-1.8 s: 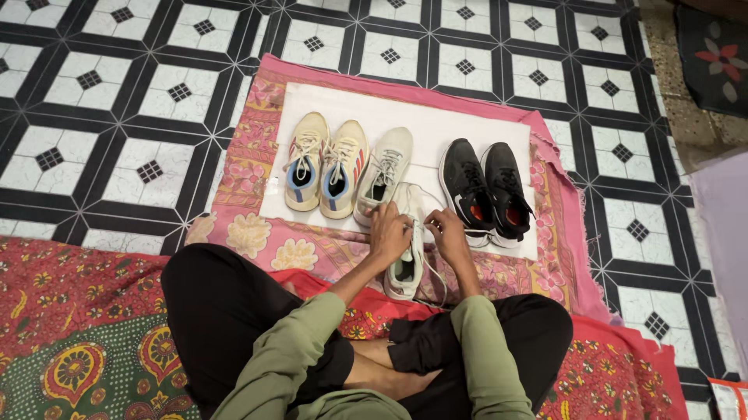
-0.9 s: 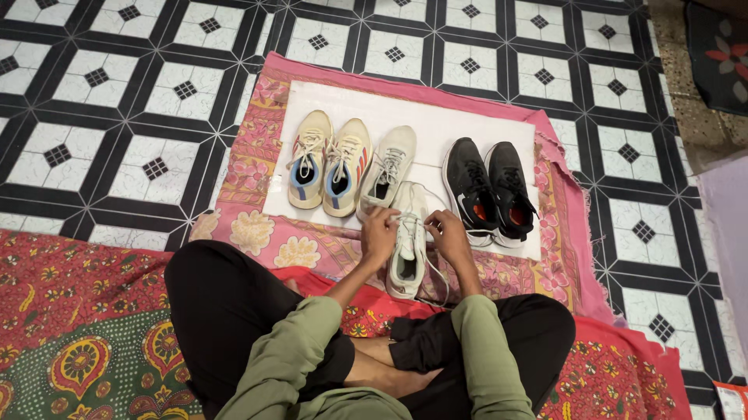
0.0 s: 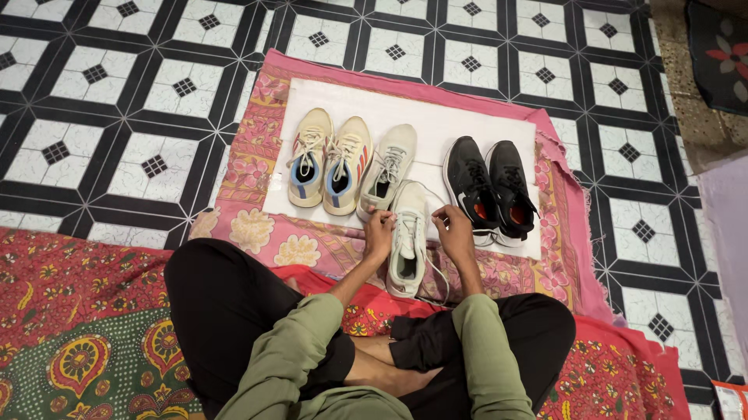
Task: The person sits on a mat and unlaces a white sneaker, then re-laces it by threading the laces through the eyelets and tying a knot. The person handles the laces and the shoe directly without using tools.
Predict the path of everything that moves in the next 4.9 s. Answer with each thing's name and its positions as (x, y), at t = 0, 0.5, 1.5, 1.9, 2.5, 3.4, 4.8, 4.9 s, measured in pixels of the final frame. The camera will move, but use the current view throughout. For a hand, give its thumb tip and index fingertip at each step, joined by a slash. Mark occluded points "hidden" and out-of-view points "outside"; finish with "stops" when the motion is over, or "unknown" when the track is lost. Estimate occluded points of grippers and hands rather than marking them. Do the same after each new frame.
left hand: (394, 215)/(392, 215) (394, 215)/(391, 215) (405, 223)/(399, 220) (413, 233)/(409, 229) (415, 237)/(418, 229) (411, 232)/(410, 225) (407, 219)/(409, 217) (406, 221)/(409, 218)
right hand: (434, 219)/(437, 215) (433, 220)/(435, 217) (429, 225)/(431, 220) (427, 226)/(429, 221) (426, 226)/(428, 221) (424, 227)/(426, 223) (412, 242)/(425, 241) (412, 242)/(425, 240)

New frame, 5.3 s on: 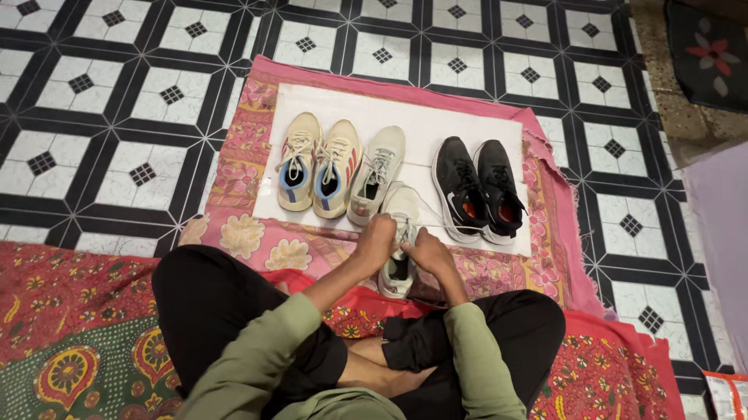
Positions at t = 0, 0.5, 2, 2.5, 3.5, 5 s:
white shoelace: (403, 230) (403, 258) (404, 255) (406, 251) (402, 255) (397, 253)
left hand: (391, 242)/(389, 237) (382, 336)/(385, 330) (390, 296)/(394, 296) (427, 297)/(430, 296) (388, 241)/(380, 226) (383, 227)/(381, 225)
right hand: (401, 246)/(421, 239) (400, 245)/(422, 237) (404, 241)/(420, 230) (415, 232)/(422, 230) (404, 227)/(406, 226) (396, 234)/(395, 226)

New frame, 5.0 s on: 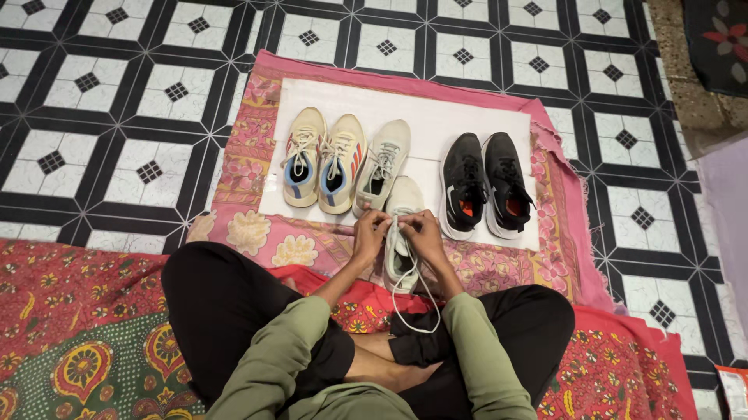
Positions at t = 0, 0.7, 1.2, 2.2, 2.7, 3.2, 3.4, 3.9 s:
white sneaker: (403, 234) (403, 234) (405, 232) (404, 236) (419, 246) (415, 236) stops
white shoelace: (404, 247) (406, 240) (386, 244) (402, 226) (416, 232) (409, 219) stops
left hand: (390, 221)/(388, 220) (380, 210)/(380, 211) (371, 201)/(373, 198) (374, 223)/(382, 213) (300, 172)/(303, 169) (395, 228)/(401, 223) (394, 222)/(396, 217) (402, 229)/(398, 226)
right hand: (403, 228)/(402, 220) (414, 223)/(419, 214) (409, 235)/(406, 219) (418, 238)/(429, 240) (436, 242)/(445, 243) (429, 236)/(439, 235) (426, 236)/(437, 237) (423, 231)/(436, 236)

